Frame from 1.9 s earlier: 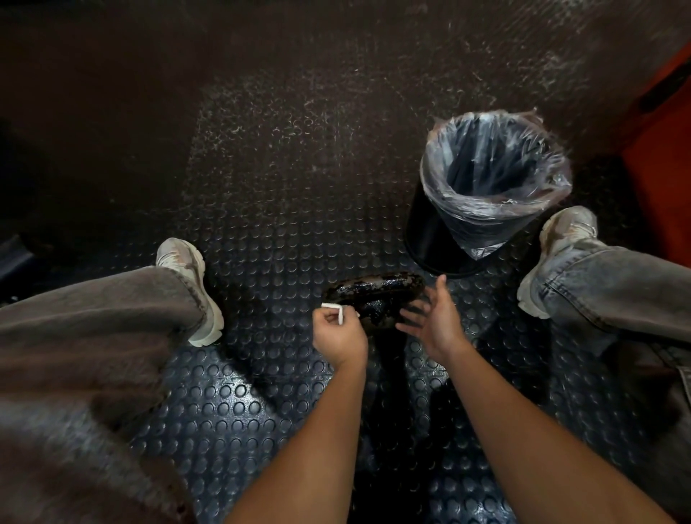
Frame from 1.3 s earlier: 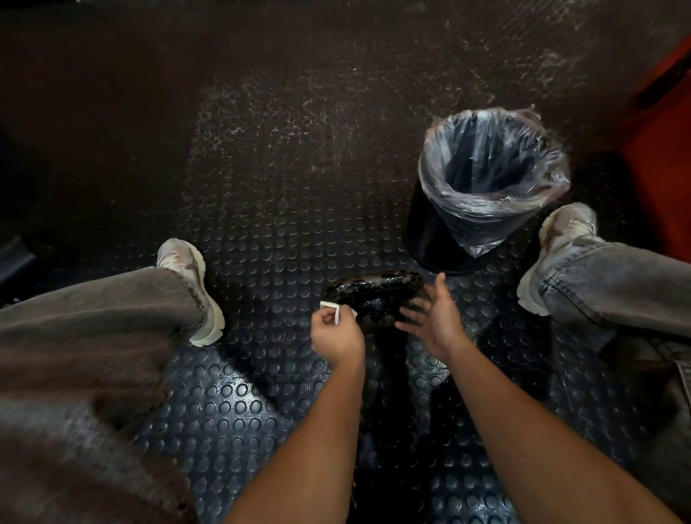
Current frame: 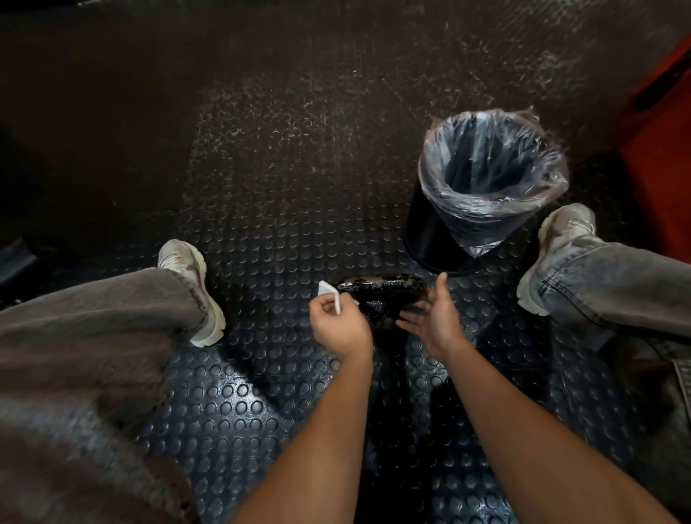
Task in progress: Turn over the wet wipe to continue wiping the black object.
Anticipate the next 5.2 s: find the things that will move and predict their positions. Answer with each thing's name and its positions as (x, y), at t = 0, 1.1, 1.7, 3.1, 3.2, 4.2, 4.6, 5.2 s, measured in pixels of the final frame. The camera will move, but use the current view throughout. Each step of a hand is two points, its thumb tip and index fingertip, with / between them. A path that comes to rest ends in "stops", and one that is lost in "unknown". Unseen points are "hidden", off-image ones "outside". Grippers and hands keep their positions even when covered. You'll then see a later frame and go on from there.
white folded wet wipe: (329, 293) (336, 304) (340, 292) (368, 296) (354, 302) (367, 281) (328, 305) (337, 303)
left hand: (344, 297)/(339, 297) (340, 299)/(336, 301) (348, 291)/(346, 289) (378, 301)/(376, 300) (363, 301)/(359, 305) (379, 293)/(378, 287) (337, 301)/(332, 300) (348, 302)/(343, 301)
right hand: (442, 273)/(414, 285) (440, 274)/(410, 284) (438, 275)/(404, 288) (437, 277)/(404, 288) (438, 276)/(407, 286) (437, 275)/(401, 290) (438, 273)/(416, 285) (438, 276)/(409, 285)

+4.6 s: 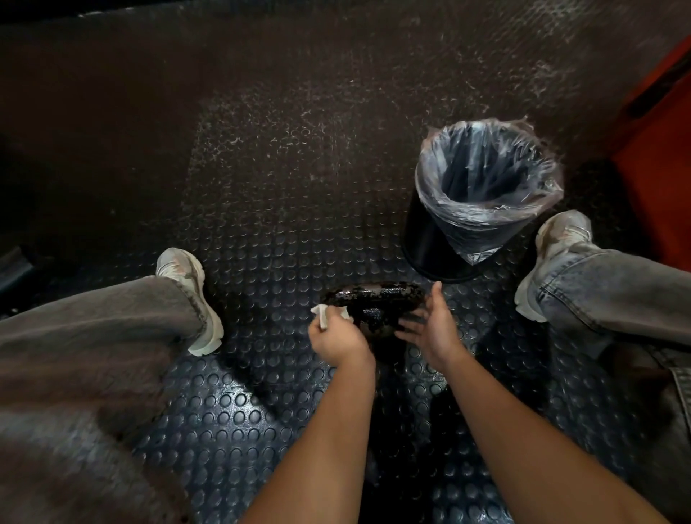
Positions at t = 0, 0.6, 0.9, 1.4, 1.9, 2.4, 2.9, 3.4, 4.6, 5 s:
white folded wet wipe: (326, 313) (336, 311) (368, 293) (369, 285) (338, 295) (343, 307) (354, 308) (376, 303) (354, 309) (376, 288)
left hand: (335, 309)/(330, 308) (346, 310)/(341, 309) (381, 307)/(381, 301) (379, 295)/(379, 289) (350, 299)/(346, 294) (348, 310)/(347, 308) (358, 314)/(357, 310) (379, 310)/(383, 305) (359, 312)/(360, 312) (387, 300)/(389, 297)
right hand: (436, 281)/(414, 292) (436, 283)/(407, 292) (433, 284)/(400, 296) (432, 282)/(397, 298) (434, 286)/(405, 297) (434, 285)/(406, 294) (433, 286)/(402, 296) (432, 285)/(400, 299) (434, 286)/(403, 295) (431, 284)/(397, 300)

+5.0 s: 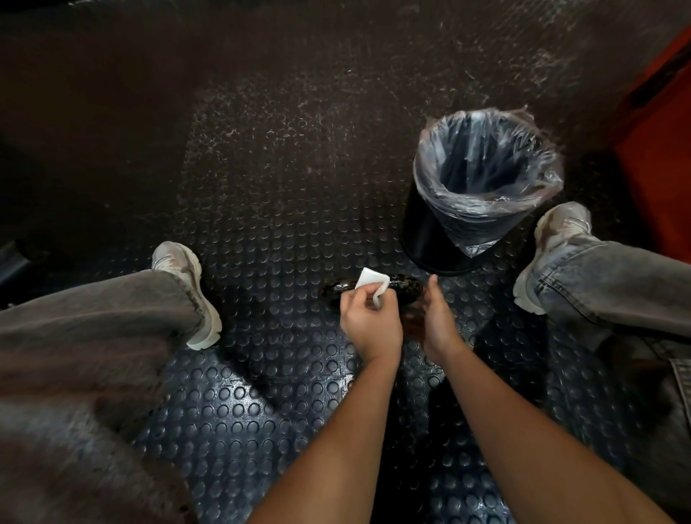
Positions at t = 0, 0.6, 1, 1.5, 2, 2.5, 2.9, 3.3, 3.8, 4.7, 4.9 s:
white folded wet wipe: (374, 281) (386, 287) (339, 295) (335, 303) (366, 297) (377, 291) (341, 291) (342, 302) (375, 298) (349, 299) (374, 287)
left hand: (385, 293)/(387, 290) (393, 300)/(396, 293) (347, 298)/(345, 295) (341, 304)/(338, 303) (372, 304)/(373, 303) (386, 301)/(391, 296) (347, 293)/(347, 292) (346, 307)/(348, 307) (380, 302)/(381, 302) (355, 298)/(357, 303) (381, 292)/(383, 296)

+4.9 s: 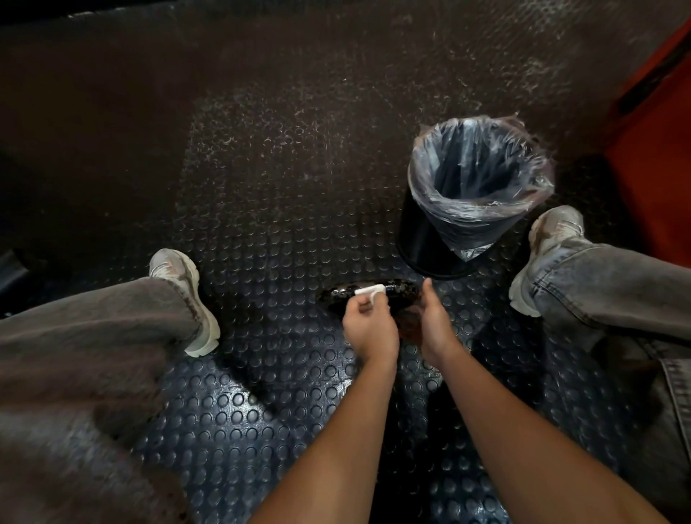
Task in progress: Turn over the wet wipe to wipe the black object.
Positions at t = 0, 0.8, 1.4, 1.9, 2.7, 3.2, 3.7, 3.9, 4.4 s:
white folded wet wipe: (371, 292) (384, 318) (389, 307) (400, 307) (384, 311) (394, 307) (406, 309) (389, 309) (401, 307)
left hand: (378, 296)/(380, 301) (345, 317)/(359, 319) (316, 287)/(331, 289) (315, 292)/(335, 294) (316, 296)/(337, 297) (315, 298)/(335, 299) stops
right hand: (425, 280)/(392, 296) (392, 313)/(385, 314) (388, 305)/(394, 302) (399, 309)/(397, 302) (379, 311)/(394, 315) (389, 306)/(393, 299) (405, 308)/(401, 304) (378, 312)/(388, 308) (401, 306)/(397, 301)

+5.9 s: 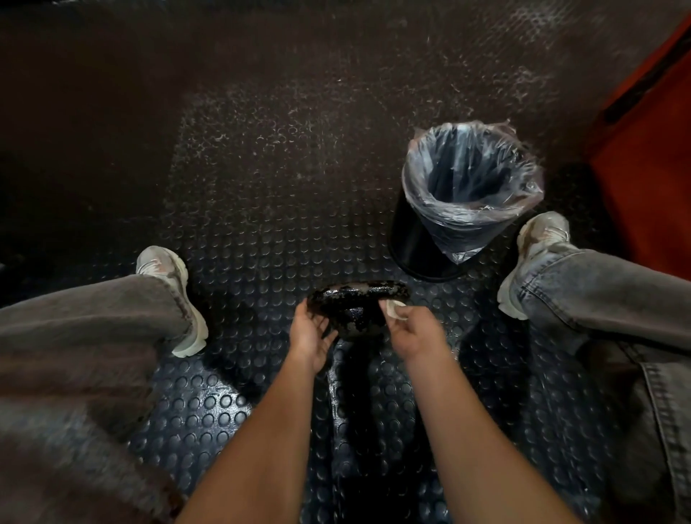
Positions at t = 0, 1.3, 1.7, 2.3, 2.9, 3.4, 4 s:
white folded wet wipe: (395, 309) (379, 311) (396, 309) (393, 312) (394, 311) (381, 310) (384, 311)
right hand: (392, 311)/(392, 307) (372, 314)/(390, 316) (399, 299)/(388, 311) (406, 299)/(388, 311) (403, 298)/(387, 305) (380, 316)/(378, 313) (381, 319)/(384, 311)

